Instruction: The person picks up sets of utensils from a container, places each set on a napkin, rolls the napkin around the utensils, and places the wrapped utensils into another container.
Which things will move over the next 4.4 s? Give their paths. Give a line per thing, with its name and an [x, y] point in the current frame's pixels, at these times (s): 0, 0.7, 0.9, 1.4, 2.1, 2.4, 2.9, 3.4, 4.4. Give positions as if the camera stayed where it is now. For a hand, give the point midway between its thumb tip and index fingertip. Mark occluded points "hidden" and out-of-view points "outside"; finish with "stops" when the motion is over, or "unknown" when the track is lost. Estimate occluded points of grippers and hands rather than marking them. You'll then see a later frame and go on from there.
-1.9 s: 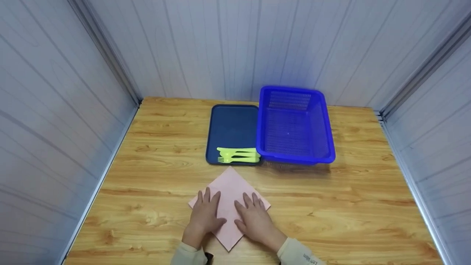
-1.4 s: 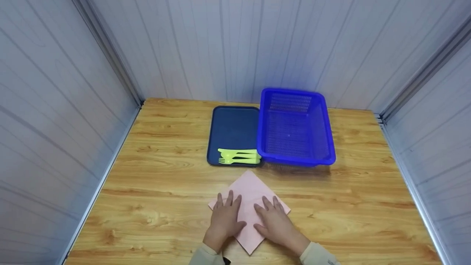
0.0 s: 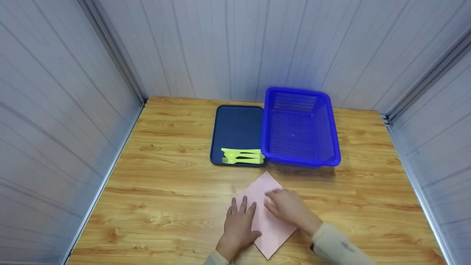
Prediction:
yellow plastic fork: [241, 161] [235, 160] [234, 160] [229, 159] [261, 183] [261, 186] [260, 188] [260, 189] [261, 204]
right hand: [262, 197] [240, 160] [239, 158] [234, 165] [256, 192] [257, 195] [256, 198] [255, 197] [242, 154]

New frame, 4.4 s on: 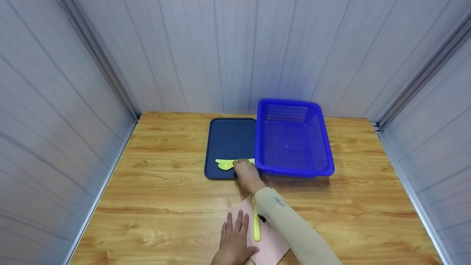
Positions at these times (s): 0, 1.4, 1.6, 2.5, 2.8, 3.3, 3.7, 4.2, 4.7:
yellow plastic spoon: [231, 166] [240, 176] [249, 180] [266, 202] [266, 202] [264, 202] [264, 201] [263, 203] [263, 205]
right hand: [236, 167] [240, 182] [248, 186] [261, 206] [261, 205] [260, 205] [258, 205] [261, 203] [262, 203]

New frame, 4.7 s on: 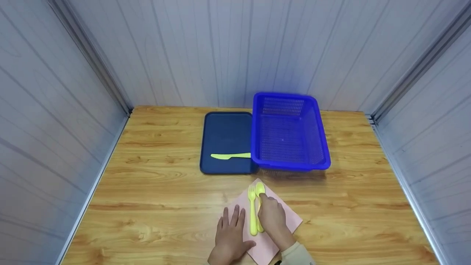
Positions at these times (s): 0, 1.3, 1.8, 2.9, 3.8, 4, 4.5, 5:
yellow plastic spoon: [260, 200] [261, 211] stops
yellow plastic knife: [232, 156] [228, 155] [228, 158] [257, 179] [272, 196] [272, 195] [271, 203] [267, 203]
right hand: [258, 197] [235, 157] [233, 163] [255, 190] [267, 205] [266, 204] [269, 202] [264, 205]

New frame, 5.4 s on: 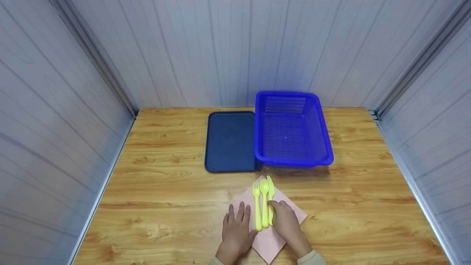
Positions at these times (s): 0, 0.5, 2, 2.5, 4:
yellow plastic knife: [271, 199] [271, 188] stops
right hand: [268, 205] [268, 216] [274, 219] [274, 217] [282, 213]

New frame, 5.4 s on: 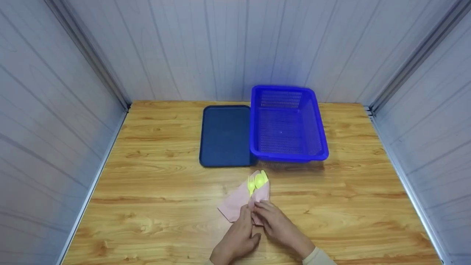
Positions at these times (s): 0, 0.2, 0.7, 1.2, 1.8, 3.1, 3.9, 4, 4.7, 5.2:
pink napkin: [250, 202] [249, 201] [247, 200] [244, 199] [246, 200] [246, 203] [251, 202] [254, 202] [256, 196] [258, 195]
yellow plastic fork: [251, 188] [251, 188] [251, 188] [251, 188] [251, 188] [251, 188] [251, 188] [251, 188] [251, 188] [258, 176]
left hand: [255, 218] [253, 213] [250, 212] [258, 211] [256, 211] [228, 201] [237, 202] [245, 201] [264, 200] [270, 204]
right hand: [254, 211] [253, 209] [249, 205] [247, 204] [255, 190] [249, 205] [249, 204] [250, 204] [258, 201] [262, 202]

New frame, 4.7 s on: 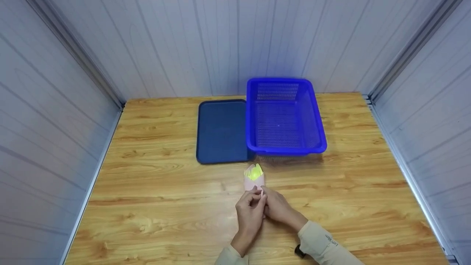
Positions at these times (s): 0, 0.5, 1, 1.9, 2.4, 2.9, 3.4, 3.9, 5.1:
yellow plastic fork: [249, 176] [251, 174] [252, 173] [252, 174] [252, 174] [248, 176] [247, 176] [243, 173] [233, 171]
yellow plastic spoon: [255, 174] [256, 173] [256, 173] [256, 173] [256, 173] [252, 174] [251, 175] [247, 173] [236, 169]
yellow plastic knife: [259, 170] [259, 169] [259, 169] [258, 169] [259, 170] [254, 170] [253, 171] [248, 168] [237, 163]
left hand: [262, 196] [269, 199] [271, 201] [260, 195] [259, 194] [248, 191] [249, 194] [246, 192] [248, 187]

